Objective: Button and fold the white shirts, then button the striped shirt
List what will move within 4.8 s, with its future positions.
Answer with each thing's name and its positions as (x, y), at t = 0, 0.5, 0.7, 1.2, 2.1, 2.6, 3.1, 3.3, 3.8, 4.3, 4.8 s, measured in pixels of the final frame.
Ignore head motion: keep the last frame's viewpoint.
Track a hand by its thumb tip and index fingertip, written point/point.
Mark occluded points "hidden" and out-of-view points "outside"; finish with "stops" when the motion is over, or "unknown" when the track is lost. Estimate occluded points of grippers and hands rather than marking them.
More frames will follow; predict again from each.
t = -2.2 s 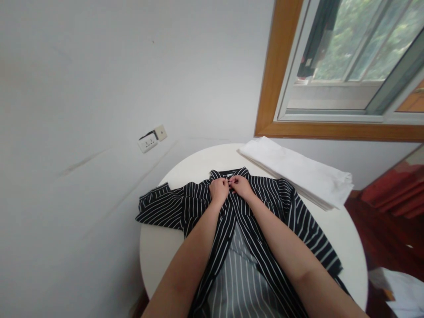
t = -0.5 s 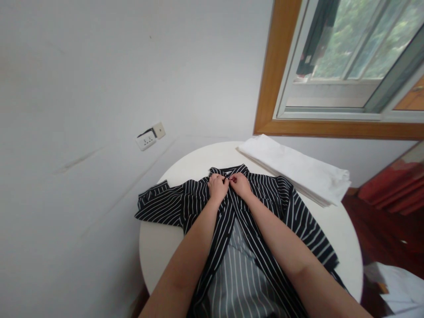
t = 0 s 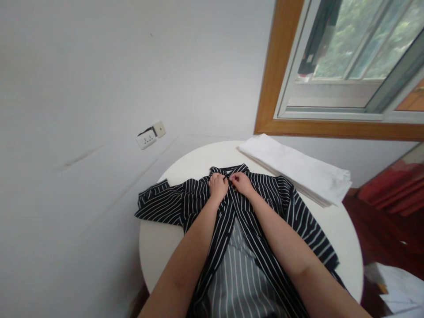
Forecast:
left hand: (225, 179)/(225, 179) (227, 180)/(226, 178) (226, 179)/(225, 177) (207, 175)/(206, 171) (209, 171)/(208, 172) (220, 179)/(220, 177) (225, 186)/(222, 178) (225, 185)/(224, 180) (224, 191)/(227, 189) (225, 191)/(227, 190) (228, 193)/(227, 192)
right hand: (232, 179)/(229, 179) (230, 178)/(230, 180) (232, 176)/(231, 179) (238, 177)/(238, 174) (240, 180)/(242, 178) (238, 178)/(243, 172) (235, 189)/(233, 186) (234, 189)/(231, 186) (230, 194)/(233, 192) (234, 193)/(232, 193) (236, 189)/(234, 190)

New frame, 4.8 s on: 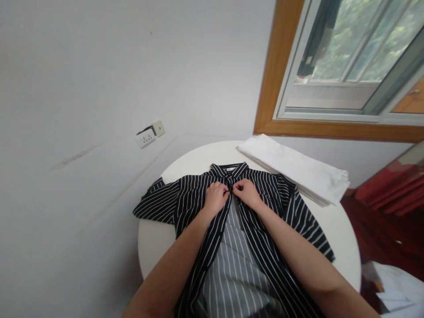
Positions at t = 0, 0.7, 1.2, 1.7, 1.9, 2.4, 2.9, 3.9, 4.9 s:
left hand: (228, 193)/(227, 191) (228, 192)/(226, 193) (226, 190)/(227, 192) (229, 189)/(227, 191) (228, 190)/(227, 191) (229, 189)/(228, 191) (229, 189)/(228, 191) (231, 191)/(228, 189) (223, 186)/(222, 179)
right hand: (235, 189)/(233, 190) (231, 191)/(231, 191) (230, 189)/(229, 189) (229, 191)/(229, 191) (229, 192)/(228, 191) (229, 192)/(228, 190) (229, 193)/(229, 191) (227, 189)/(231, 192) (236, 188)/(242, 178)

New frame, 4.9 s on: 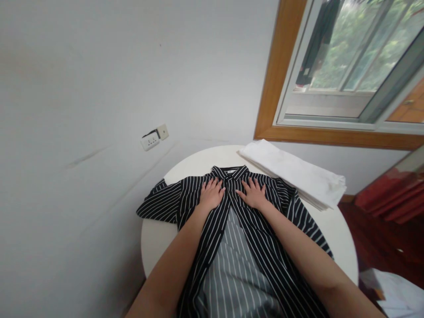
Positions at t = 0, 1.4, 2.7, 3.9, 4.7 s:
left hand: (224, 189)/(223, 182) (229, 199)/(230, 196) (230, 195)/(228, 201) stops
right hand: (237, 190)/(243, 181) (235, 201)/(236, 198) (235, 200)/(234, 198) stops

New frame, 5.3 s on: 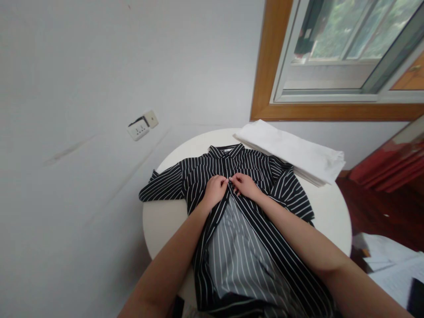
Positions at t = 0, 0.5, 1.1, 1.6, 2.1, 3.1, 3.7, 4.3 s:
black and white striped shirt: (233, 210) (233, 209) (232, 208) (232, 202) (233, 205) (238, 205) stops
left hand: (227, 180)/(227, 185) (227, 182)/(226, 184) (214, 176)/(209, 168) (215, 170)/(209, 163) (224, 188)/(223, 191) (236, 183)/(234, 190) (234, 189)/(234, 195) (233, 190)/(235, 195)
right hand: (228, 179)/(232, 183) (230, 178)/(233, 184) (245, 173)/(248, 164) (243, 168)/(245, 160) (237, 193)/(235, 193) (241, 183)/(240, 184) (241, 191)/(238, 188) (242, 193)/(237, 191)

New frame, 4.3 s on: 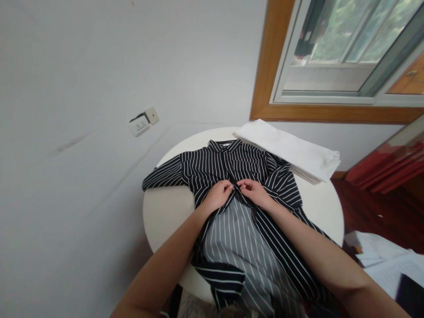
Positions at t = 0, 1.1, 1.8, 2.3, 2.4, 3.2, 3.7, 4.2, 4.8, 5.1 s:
left hand: (232, 186)/(233, 190) (230, 186)/(233, 192) (230, 184)/(233, 189) (230, 184)/(231, 190) (229, 184)/(231, 190) (229, 186)/(230, 190) (218, 179)/(217, 173) (222, 187)/(217, 175) (224, 174)/(222, 168) (225, 175)/(221, 166)
right hand: (240, 189)/(236, 187) (234, 186)/(234, 187) (234, 188)/(233, 187) (233, 183)/(236, 190) (232, 183)/(235, 190) (232, 182)/(235, 192) (243, 181)/(243, 173) (245, 184)/(247, 172) (239, 170)/(235, 165) (229, 175)/(230, 165)

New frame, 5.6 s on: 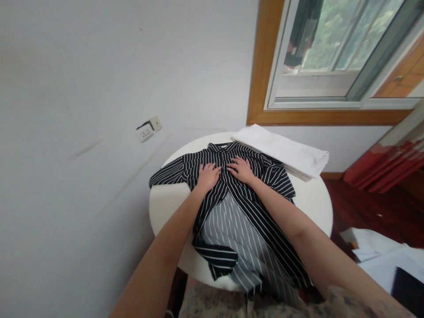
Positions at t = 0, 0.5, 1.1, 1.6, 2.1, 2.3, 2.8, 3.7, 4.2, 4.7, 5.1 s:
left hand: (220, 173)/(221, 167) (222, 199)/(222, 201) (222, 202)/(219, 203) (237, 192)/(233, 198) (236, 196)/(233, 201) stops
right hand: (229, 170)/(227, 165) (240, 203)/(237, 201) (242, 201)/(241, 203) (240, 195)/(239, 194) (240, 199)/(237, 197) (240, 200)/(237, 198) (239, 199)/(236, 198) (235, 198)/(236, 198) stops

